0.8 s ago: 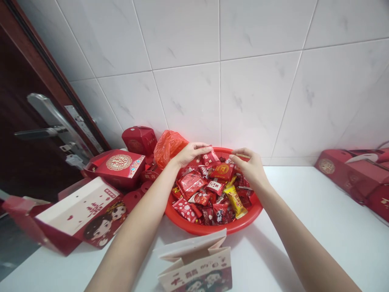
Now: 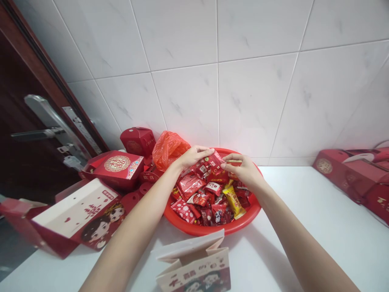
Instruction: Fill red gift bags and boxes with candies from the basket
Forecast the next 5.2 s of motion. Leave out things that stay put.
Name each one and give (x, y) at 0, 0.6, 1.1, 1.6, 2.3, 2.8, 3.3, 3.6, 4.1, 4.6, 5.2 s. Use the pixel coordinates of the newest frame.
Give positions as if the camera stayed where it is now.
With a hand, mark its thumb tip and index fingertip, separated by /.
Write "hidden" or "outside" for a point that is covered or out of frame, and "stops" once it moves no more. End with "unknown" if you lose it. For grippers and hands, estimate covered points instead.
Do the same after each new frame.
red candy with white pattern: (215, 161) (221, 153) (224, 158) (226, 164) (226, 164) (226, 164) (226, 164) (226, 164) (226, 164) hidden hidden
dark red candy with white label: hidden hidden hidden (205, 172) (204, 171) (205, 154) (204, 143) (207, 147) (206, 156) hidden hidden
yellow wrapped candy: (233, 201) (233, 201) (233, 201) (233, 201) (233, 201) (233, 201) (233, 201) (233, 201) (233, 201) (234, 202) (218, 173)
left hand: (218, 151)/(214, 160) (215, 157)/(217, 148) (214, 151)/(215, 151) (201, 176)/(199, 174) (200, 177)/(206, 174) (201, 158)/(203, 151) (200, 146)/(198, 138) (204, 149)/(202, 142) (203, 153)/(203, 147) (232, 208)/(243, 201) (212, 176)/(212, 172)
right hand: (219, 164)/(222, 164) (229, 158)/(227, 151) (228, 155)/(230, 153) (230, 156)/(231, 155) (229, 157)/(231, 155) (230, 156)/(231, 154) (230, 155)/(231, 154) (230, 156)/(231, 154) (233, 154)/(233, 152) (245, 153)/(248, 150) (244, 147)/(245, 146)

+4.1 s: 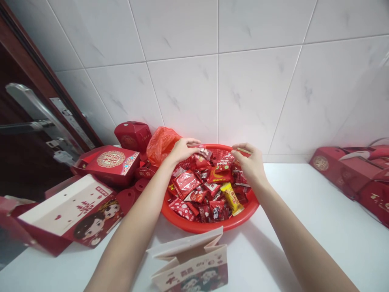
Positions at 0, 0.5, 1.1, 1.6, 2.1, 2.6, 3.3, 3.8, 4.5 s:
yellow wrapped candy: (232, 198) (233, 198) (216, 170) (221, 173) stops
bunch of red and gold candy packets: hidden (244, 154) (241, 155) (242, 157) (240, 156) (236, 158) (240, 156) stops
brown candy with white label: hidden hidden hidden hidden (220, 159) (219, 150) (227, 146) (228, 144) (233, 145)
left hand: (201, 149)/(202, 144) (230, 204)/(242, 198) (210, 173)/(210, 168) (223, 198)/(230, 190) (227, 166)/(221, 166) (218, 153)/(228, 144) (224, 147)/(219, 142) (231, 151)/(221, 150) (235, 159)/(226, 151)
right hand: (232, 151)/(232, 148) (244, 149)/(247, 146) (243, 143)/(244, 143) (244, 149)/(248, 143) (243, 150)/(247, 143) (232, 144)/(237, 143) (238, 146)/(242, 140) (240, 149)/(239, 140) (233, 145)/(234, 144)

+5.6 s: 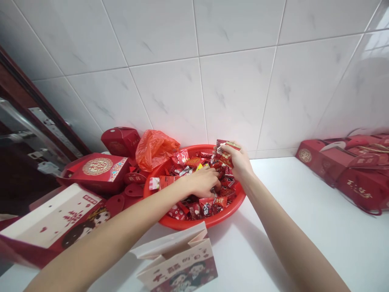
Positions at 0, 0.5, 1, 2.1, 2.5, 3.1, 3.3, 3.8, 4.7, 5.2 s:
bunch of red and gold candy packets: (224, 152) (225, 152) (223, 153) (222, 162) (221, 164) (220, 163) (220, 160) (223, 158) stops
red candy with shiny gold label: hidden hidden (208, 164) (202, 161) (201, 159) (200, 168) hidden hidden hidden hidden
left hand: (213, 195)/(216, 193) (209, 190)/(210, 191) (201, 159)/(200, 162) (194, 152)/(188, 163) (195, 152)/(192, 162) (201, 160)/(198, 163) (208, 186)/(207, 180) (202, 164)/(206, 166) (204, 202)/(213, 195) (206, 167)/(198, 174)
right hand: (220, 145)/(225, 145) (221, 145)/(225, 144) (219, 145)/(223, 146) (215, 150)/(214, 150) (212, 151)/(213, 153) (212, 152)/(214, 156) (217, 148)/(218, 151) (219, 145)/(223, 149) stops

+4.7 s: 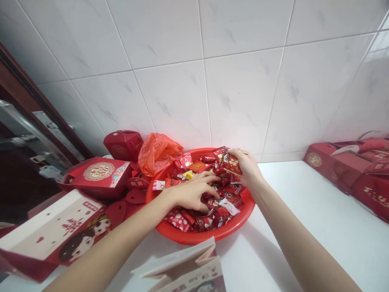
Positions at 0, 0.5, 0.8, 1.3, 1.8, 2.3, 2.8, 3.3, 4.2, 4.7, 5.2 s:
bride-and-groom gift bag: (183, 271) (183, 271) (183, 271) (183, 271) (183, 271) (183, 271) (183, 271) (183, 271) outside outside outside
bunch of red and gold candy packets: (229, 162) (230, 161) (228, 162) (228, 164) (230, 162) (230, 161) (230, 161) (231, 162) (237, 190) (214, 268) outside
red candy with round white label: hidden (207, 174) (206, 169) (207, 166) hidden hidden hidden hidden hidden hidden hidden
small orange-red candy: hidden hidden hidden hidden hidden hidden (214, 196) (193, 170) hidden hidden hidden
left hand: (210, 209)/(219, 202) (212, 172)/(204, 179) (211, 166)/(202, 176) (206, 158)/(203, 170) (211, 187)/(216, 193) (209, 205)/(219, 202) (210, 204)/(221, 191) (204, 177)/(200, 174) (172, 262)/(182, 250) (170, 264)/(176, 253) unknown
right hand: (227, 150)/(231, 153) (228, 149)/(232, 152) (226, 151)/(230, 153) (223, 153)/(228, 154) (228, 149)/(233, 152) (228, 149)/(233, 153) (228, 149)/(233, 153) (229, 150)/(234, 152) (230, 167)/(237, 168) (190, 235)/(210, 224) (157, 291)/(167, 290)

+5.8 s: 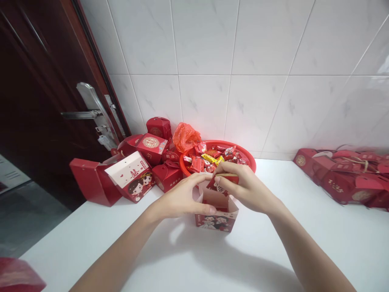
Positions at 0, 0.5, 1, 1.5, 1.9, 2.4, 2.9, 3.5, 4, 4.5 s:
bride-and-groom gift bag: (216, 211) (216, 210) (217, 213) (215, 212) (214, 210) (219, 203) (220, 204) (225, 218) (228, 223) (228, 225)
bunch of red and gold candy packets: (224, 182) (230, 179) (228, 188) (217, 208) (216, 209) hidden hidden hidden hidden hidden
left hand: (217, 210)/(219, 180) (217, 211)/(218, 178) (219, 220)/(227, 191) (221, 225)/(228, 193) (222, 221)/(231, 190) (217, 198)/(220, 178) (211, 191)/(217, 175) (214, 194)/(219, 192) (221, 201)/(224, 198) (223, 197)/(224, 201)
right hand: (218, 177)/(216, 185) (223, 174)/(214, 183) (225, 192)/(222, 191) (229, 197)/(223, 205) (225, 200)/(222, 209) (241, 177)/(239, 172) (238, 197)/(237, 178) (245, 201)/(244, 195) (246, 199)/(249, 201) (245, 201)/(243, 203)

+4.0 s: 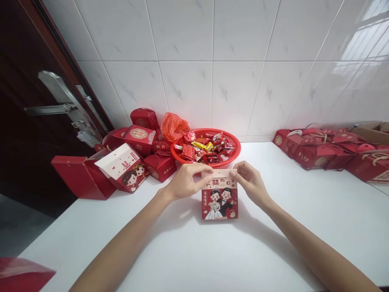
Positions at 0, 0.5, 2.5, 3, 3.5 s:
red gift box with gold lettering: hidden hidden outside (24, 291) hidden
left hand: (211, 176)/(214, 175) (213, 173)/(214, 177) (44, 157)/(33, 153) (33, 202)/(10, 211) unknown
right hand: (231, 171)/(235, 174) (231, 173)/(230, 176) (232, 197)/(226, 198) (226, 211)/(222, 216) (225, 211)/(222, 216)

